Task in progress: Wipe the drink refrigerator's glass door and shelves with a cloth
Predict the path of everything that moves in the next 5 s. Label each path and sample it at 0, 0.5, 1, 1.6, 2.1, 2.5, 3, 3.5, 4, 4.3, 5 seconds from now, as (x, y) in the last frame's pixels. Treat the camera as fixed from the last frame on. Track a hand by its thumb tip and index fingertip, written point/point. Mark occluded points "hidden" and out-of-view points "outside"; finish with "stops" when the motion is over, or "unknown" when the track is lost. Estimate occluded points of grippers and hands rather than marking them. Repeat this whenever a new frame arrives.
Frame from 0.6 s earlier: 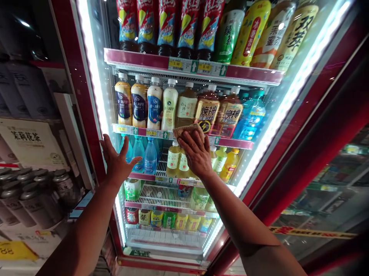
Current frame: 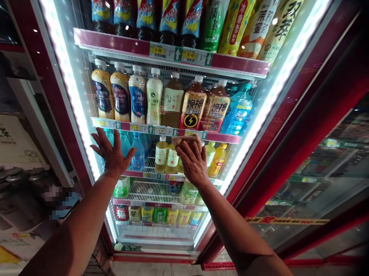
folded beige cloth: (188, 142) (204, 145) (221, 147) (252, 138) (236, 149) (226, 149) (214, 144) (201, 148) (185, 150) (177, 143) (156, 156)
left hand: (136, 149)/(116, 130) (137, 150)/(116, 131) (138, 154)/(114, 133) (137, 155)/(111, 134) (137, 155)/(112, 135) (137, 155)/(112, 136) (136, 155)/(113, 135) (136, 152)/(118, 136) (134, 155)/(121, 137) (133, 156)/(126, 141) (132, 161)/(129, 147)
right hand: (182, 158)/(177, 146) (196, 158)/(196, 147) (211, 160)/(213, 148) (232, 152)/(240, 138) (226, 164)/(231, 153) (217, 165)/(217, 153) (211, 162)/(204, 151) (195, 164)/(188, 155) (179, 167)/(172, 158) (172, 160)/(165, 151) (155, 169)/(146, 161)

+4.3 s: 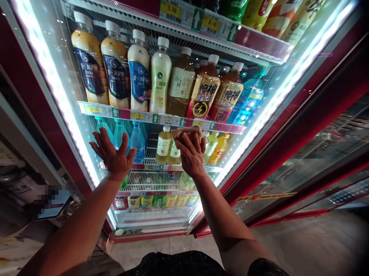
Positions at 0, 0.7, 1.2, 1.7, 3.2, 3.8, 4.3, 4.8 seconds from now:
folded beige cloth: (186, 134) (163, 148) (158, 147) (146, 140) (107, 114) (85, 140) (89, 144) (98, 147)
left hand: (137, 149)/(126, 132) (134, 154)/(131, 139) (133, 156)/(133, 144) (133, 157)/(134, 146) (115, 160)/(71, 138) (106, 165)/(60, 149) (106, 168)/(66, 150) (109, 171)/(77, 154)
right hand: (181, 152)/(174, 143) (161, 162)/(152, 154) (156, 161)/(146, 152) (144, 156)/(133, 146) (104, 141)/(89, 126) (85, 159)/(69, 147) (93, 163)/(77, 156) (104, 168)/(88, 160)

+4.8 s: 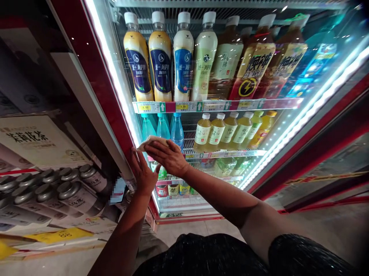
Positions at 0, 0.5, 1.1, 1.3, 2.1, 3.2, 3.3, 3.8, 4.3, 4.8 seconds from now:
folded beige cloth: (150, 143) (168, 142) (184, 150) (193, 137) (220, 141) (255, 143) (256, 143) (287, 134) (302, 133) (290, 144)
left hand: (162, 163)/(137, 150) (162, 162)/(143, 148) (172, 161)/(161, 147) (176, 159)/(161, 146) (190, 158)/(170, 142) (190, 158)/(176, 144) (190, 158)/(177, 144) (195, 159)/(175, 145) (196, 160)/(172, 146) (191, 161)/(176, 145)
right hand: (158, 160)/(145, 154) (173, 160)/(162, 154) (187, 163)/(177, 158) (195, 155)/(185, 149) (221, 155)/(212, 148) (247, 155)/(251, 146) (248, 155)/(253, 146) (264, 147)/(280, 136) (273, 148)/(290, 135) (264, 159)/(281, 148)

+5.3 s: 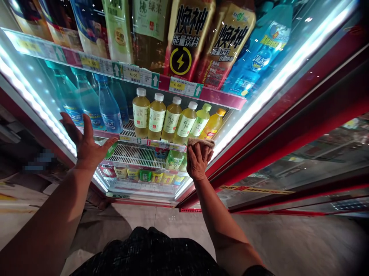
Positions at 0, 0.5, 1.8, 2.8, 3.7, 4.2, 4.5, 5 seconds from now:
folded beige cloth: (201, 143) (186, 148) (149, 142) (120, 129) (75, 128) (66, 128) (67, 133) (73, 139)
left hand: (117, 141)/(84, 115) (118, 141)/(87, 116) (109, 150)/(95, 129) (88, 146)/(82, 132) (61, 145)/(40, 127) (50, 145)/(33, 128) (54, 148)/(42, 131) (62, 151)/(56, 136)
right hand: (188, 157)/(185, 147) (183, 159)/(174, 152) (148, 155)/(137, 148) (121, 146)/(106, 138) (78, 144)/(61, 135) (65, 144)/(49, 137) (68, 147)/(53, 141) (71, 152)/(60, 148)

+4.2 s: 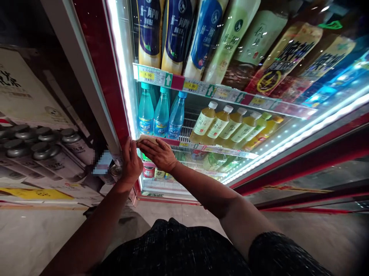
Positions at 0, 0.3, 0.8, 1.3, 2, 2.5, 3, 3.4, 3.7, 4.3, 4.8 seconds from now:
folded beige cloth: (147, 139) (145, 142) (145, 147) (144, 144) (143, 152) (147, 150) (161, 147) (174, 149) (181, 159) (200, 153) (206, 161)
left hand: (137, 154)/(133, 141) (138, 156)/(135, 142) (139, 158)/(137, 145) (140, 162)/(137, 149) (148, 171)/(141, 157) (145, 167)/(141, 157) (146, 163)/(139, 148) (155, 163)/(152, 148) (160, 164)/(162, 149) (172, 169)/(179, 153) (176, 167)/(183, 151)
right hand: (147, 153)/(137, 147) (147, 155)/(137, 150) (146, 159)/(136, 155) (145, 159)/(134, 153) (147, 163)/(136, 159) (151, 162)/(141, 157) (164, 161)/(154, 156) (176, 163)/(166, 158) (184, 168)/(175, 165) (200, 164)/(192, 160) (210, 169)/(200, 166)

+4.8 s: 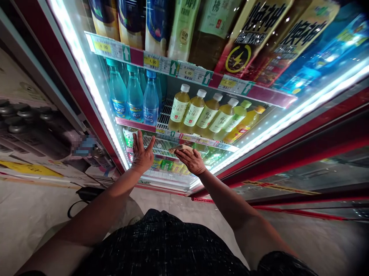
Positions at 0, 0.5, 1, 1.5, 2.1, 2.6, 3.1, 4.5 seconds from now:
folded beige cloth: (182, 149) (193, 145) (212, 146) (232, 149) (233, 164) (223, 160) (216, 156) (199, 154)
left hand: (150, 152)/(155, 136) (151, 153)/(154, 136) (152, 153)/(153, 136) (154, 154)/(152, 137) (154, 155)/(152, 136) (155, 154)/(153, 136) (154, 154)/(153, 137) (149, 157)/(154, 143)
right hand: (184, 157)/(175, 154) (198, 157)/(187, 151) (210, 159)/(203, 152) (215, 160)/(221, 151) (212, 164)/(229, 160) (207, 168)/(217, 160) (206, 167)/(204, 158) (194, 164)/(188, 157)

